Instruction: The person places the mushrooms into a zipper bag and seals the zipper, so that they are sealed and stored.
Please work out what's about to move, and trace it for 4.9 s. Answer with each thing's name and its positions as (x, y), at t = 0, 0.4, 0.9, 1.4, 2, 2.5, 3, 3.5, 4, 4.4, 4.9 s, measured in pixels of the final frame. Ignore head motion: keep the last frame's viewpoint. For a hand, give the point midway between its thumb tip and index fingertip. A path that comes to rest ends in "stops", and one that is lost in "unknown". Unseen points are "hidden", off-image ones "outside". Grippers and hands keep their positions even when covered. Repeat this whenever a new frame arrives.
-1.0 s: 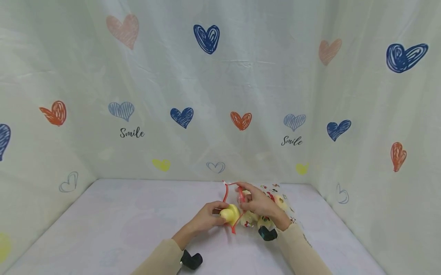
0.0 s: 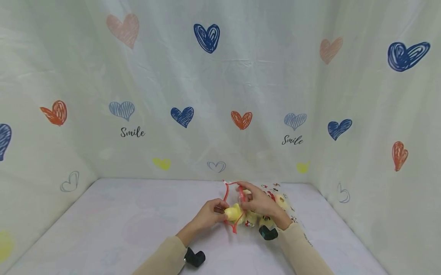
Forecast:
yellow toy mushroom: (235, 214) (237, 215) (241, 215) (244, 214) (245, 215) stops

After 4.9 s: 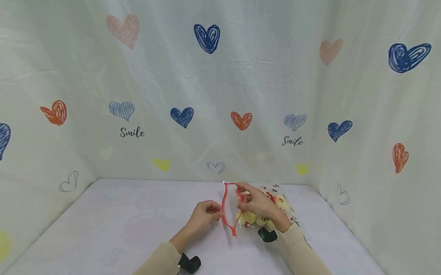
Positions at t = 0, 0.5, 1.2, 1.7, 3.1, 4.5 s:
clear zipper bag with red seal: (260, 209) (259, 209) (258, 211) (257, 212) (255, 212) (253, 215)
left hand: (219, 215) (218, 213) (216, 213) (217, 210) (218, 188) (221, 190)
right hand: (233, 197) (235, 195) (230, 199) (229, 200) (225, 185) (222, 184)

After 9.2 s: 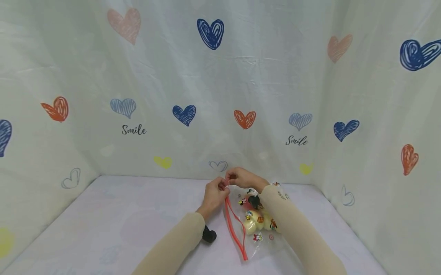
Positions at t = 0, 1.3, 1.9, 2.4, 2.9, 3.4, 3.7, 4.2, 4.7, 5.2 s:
left hand: (224, 189) (226, 192) (226, 196) (226, 199) (226, 201) (226, 204) (227, 206) (227, 208) (228, 210) (228, 212)

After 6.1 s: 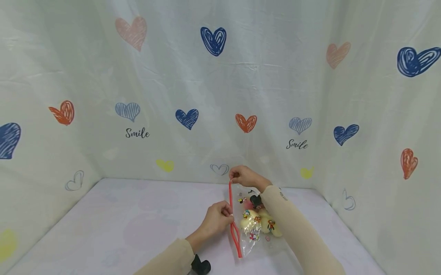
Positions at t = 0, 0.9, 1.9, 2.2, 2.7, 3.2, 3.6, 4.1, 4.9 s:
left hand: (229, 219) (230, 225) (232, 230) (232, 231) (232, 234) (233, 237) (232, 240) (234, 242) (235, 248)

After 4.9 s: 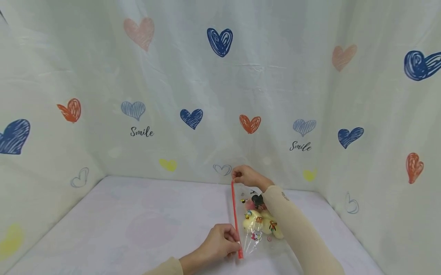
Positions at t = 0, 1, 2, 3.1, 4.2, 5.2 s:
left hand: (237, 249) (238, 250) (237, 252) (234, 250) (235, 223) (236, 220)
right hand: (232, 182) (232, 182) (232, 181) (236, 178) (265, 194) (282, 206)

